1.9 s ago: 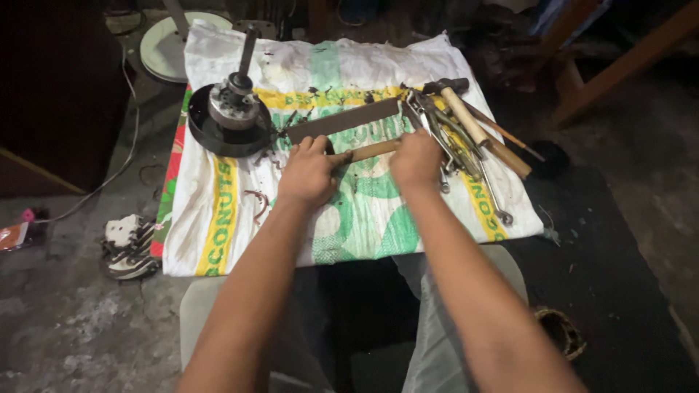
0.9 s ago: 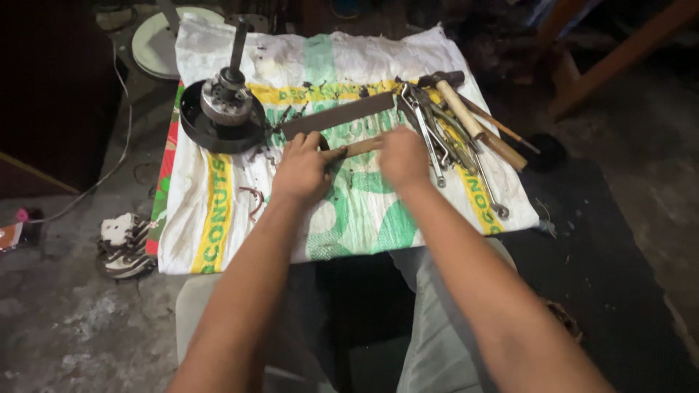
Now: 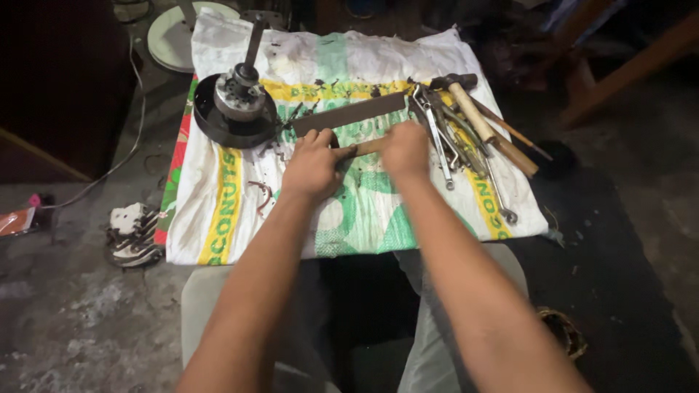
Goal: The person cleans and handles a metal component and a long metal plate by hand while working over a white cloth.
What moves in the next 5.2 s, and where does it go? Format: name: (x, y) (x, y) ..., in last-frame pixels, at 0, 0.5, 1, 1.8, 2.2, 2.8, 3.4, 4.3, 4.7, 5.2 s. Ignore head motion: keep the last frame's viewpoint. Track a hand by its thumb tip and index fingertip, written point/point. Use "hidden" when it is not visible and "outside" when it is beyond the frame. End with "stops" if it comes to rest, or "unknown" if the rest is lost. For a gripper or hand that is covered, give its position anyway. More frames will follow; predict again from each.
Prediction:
long rusty brown metal plate: (366, 146) (361, 149) (371, 147) (374, 144) (370, 148) (376, 135) (372, 144) (365, 146) (378, 137) (369, 144)
left hand: (337, 168)/(354, 150) (335, 171)/(353, 149) (338, 165)/(354, 150) (335, 173)/(353, 150) (339, 168)/(353, 152) (343, 158)/(338, 149) (355, 169)/(355, 158) (354, 172)/(347, 161) stops
right hand: (382, 138)/(386, 138) (377, 145)/(381, 147) (398, 140)/(401, 141) (410, 135)/(417, 137) (396, 135)/(403, 137) (407, 124)/(415, 119) (383, 138)/(385, 131) (369, 145)/(366, 145) (368, 151)/(364, 149) (374, 145)/(373, 144)

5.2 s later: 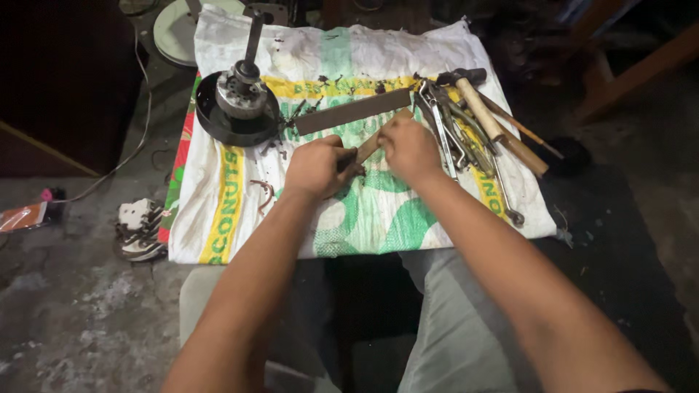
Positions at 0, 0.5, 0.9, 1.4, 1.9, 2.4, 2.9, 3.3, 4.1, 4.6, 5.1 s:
long rusty brown metal plate: (375, 142) (374, 143) (370, 142) (386, 129) (387, 126) (375, 143) (378, 142) (374, 139) (380, 136) (374, 143) (365, 149)
right hand: (380, 142)/(379, 142) (383, 132)/(385, 130) (385, 129)/(384, 126) (370, 155)/(364, 147) (372, 160)/(366, 150) (371, 148)/(368, 143) (390, 136)/(388, 133) (381, 147)/(379, 143) (371, 152)/(368, 147) (386, 129)/(386, 126) (374, 136)/(373, 137)

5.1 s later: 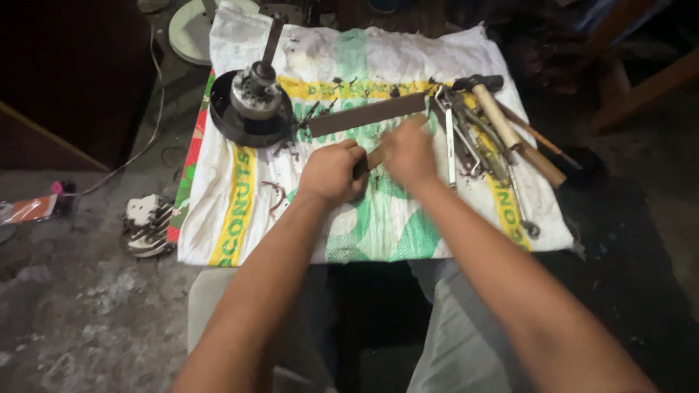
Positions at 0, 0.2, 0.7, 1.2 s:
long rusty brown metal plate: (378, 155) (380, 153) (400, 134) (387, 150)
right hand: (388, 142)/(386, 143) (387, 143)/(390, 143) (375, 157)/(373, 154) (396, 145)/(391, 141)

